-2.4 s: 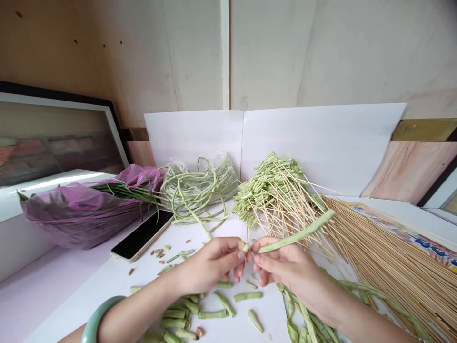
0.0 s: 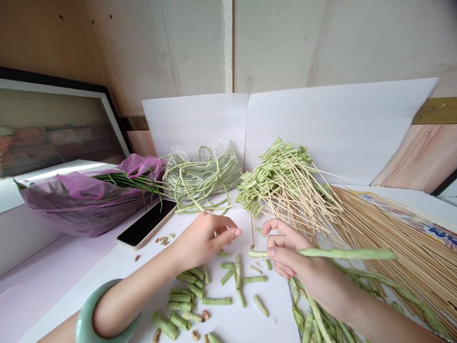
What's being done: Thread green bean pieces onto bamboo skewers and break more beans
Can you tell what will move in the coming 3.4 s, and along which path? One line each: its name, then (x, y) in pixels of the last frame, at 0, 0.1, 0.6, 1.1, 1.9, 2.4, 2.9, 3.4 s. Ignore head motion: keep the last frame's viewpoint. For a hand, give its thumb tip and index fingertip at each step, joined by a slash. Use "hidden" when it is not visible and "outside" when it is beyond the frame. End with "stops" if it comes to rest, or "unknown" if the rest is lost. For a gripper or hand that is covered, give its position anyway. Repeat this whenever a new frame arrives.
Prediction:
long green bean: (332, 253) (323, 258) (297, 252) (317, 325) (295, 263) (304, 288) (303, 279) (317, 269)
short green bean piece: hidden hidden hidden hidden (248, 243) (264, 268) (256, 269) (266, 246)
left hand: (242, 231)/(236, 244) (251, 244)/(247, 251) (260, 258)/(255, 265) outside (257, 251)/(255, 256) (273, 277)/(264, 264) (257, 251)/(253, 259) (264, 299)/(252, 324)
right hand: (264, 246)/(262, 240) (260, 253)/(268, 248) (260, 250)/(274, 258) unknown

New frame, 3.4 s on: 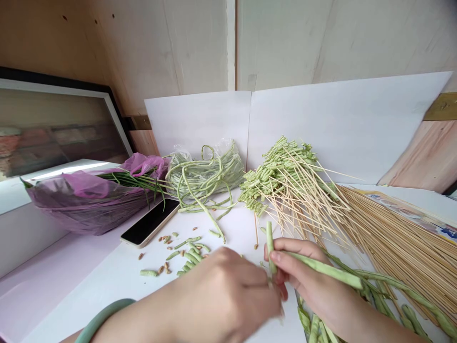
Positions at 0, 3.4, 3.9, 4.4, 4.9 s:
long green bean: (325, 270) (324, 273) (302, 261) (291, 262) (275, 280)
short green bean piece: (271, 246) (269, 246) (244, 274) stops
right hand: (271, 248)/(270, 253) (264, 258)/(272, 275) (266, 248)/(257, 260) (264, 258)/(278, 259) (257, 281)/(264, 281)

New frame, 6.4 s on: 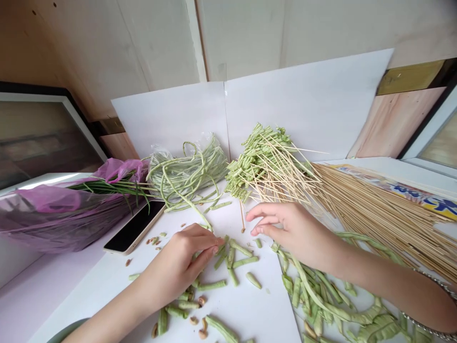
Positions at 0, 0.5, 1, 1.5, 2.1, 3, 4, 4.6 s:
long curved green bean: (194, 208) (194, 208) (194, 208) (194, 208) (190, 208) (182, 219) (157, 249) (147, 249)
left hand: (218, 245)/(229, 250) (213, 250)/(215, 258) (188, 219)/(196, 209) (169, 212)/(169, 213) (191, 206)/(195, 200) (244, 264)/(247, 257) (262, 326)/(240, 336) (239, 286)/(253, 279)
right hand: (260, 226)/(247, 227) (279, 198)/(270, 199) (271, 211)/(266, 212) (267, 221)/(263, 221) (266, 231)/(261, 233) (246, 270)/(255, 276) (270, 321)/(297, 324) (276, 236)/(291, 256)

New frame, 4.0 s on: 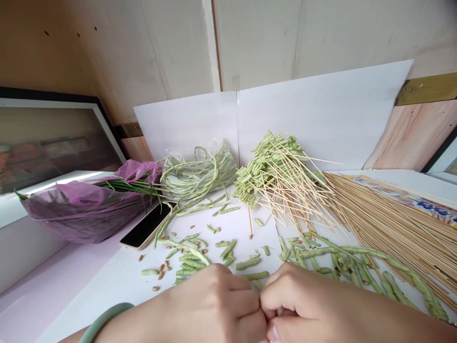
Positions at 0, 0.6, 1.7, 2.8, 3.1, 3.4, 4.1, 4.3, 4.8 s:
long curved green bean: (175, 244) (172, 242) (172, 246) (166, 250) (164, 251) (166, 250) (170, 253) stops
left hand: (270, 330)/(247, 339) (249, 287)/(262, 283) (257, 278)/(250, 283) (241, 288)/(264, 287) (239, 263)/(256, 257) (248, 272)/(248, 260) (253, 271)/(236, 274) (256, 281)/(238, 284) (263, 290)/(251, 276)
right hand: (278, 327)/(306, 332) (285, 244)/(300, 266) (264, 280)/(269, 297) (250, 263)/(268, 285) (252, 259)/(254, 271) (263, 236)/(250, 231) (256, 267)/(237, 272) (259, 268)/(244, 278) (266, 274)/(255, 284)

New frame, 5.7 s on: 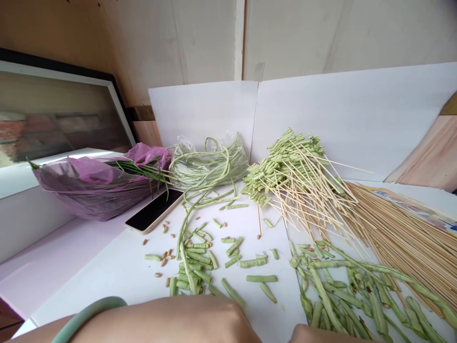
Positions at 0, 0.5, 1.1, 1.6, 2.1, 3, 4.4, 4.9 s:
long curved green bean: (175, 251) (170, 258) (160, 253) (167, 254) (179, 251) (181, 243) (192, 238) (200, 243)

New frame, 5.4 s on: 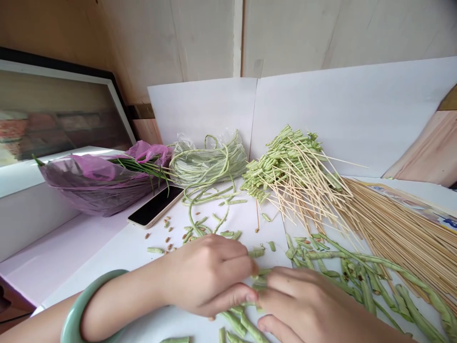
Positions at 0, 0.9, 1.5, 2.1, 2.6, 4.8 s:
long curved green bean: (200, 234) (200, 237) (200, 236) (200, 237) (196, 219) (192, 205)
left hand: (260, 291)/(256, 287) (256, 275)/(269, 253) (256, 302)/(242, 304) (264, 306)/(245, 320) (241, 260)/(228, 272) (234, 245)/(227, 257)
right hand: (264, 303)/(260, 309) (276, 266)/(265, 279) (274, 287)/(276, 315) unknown

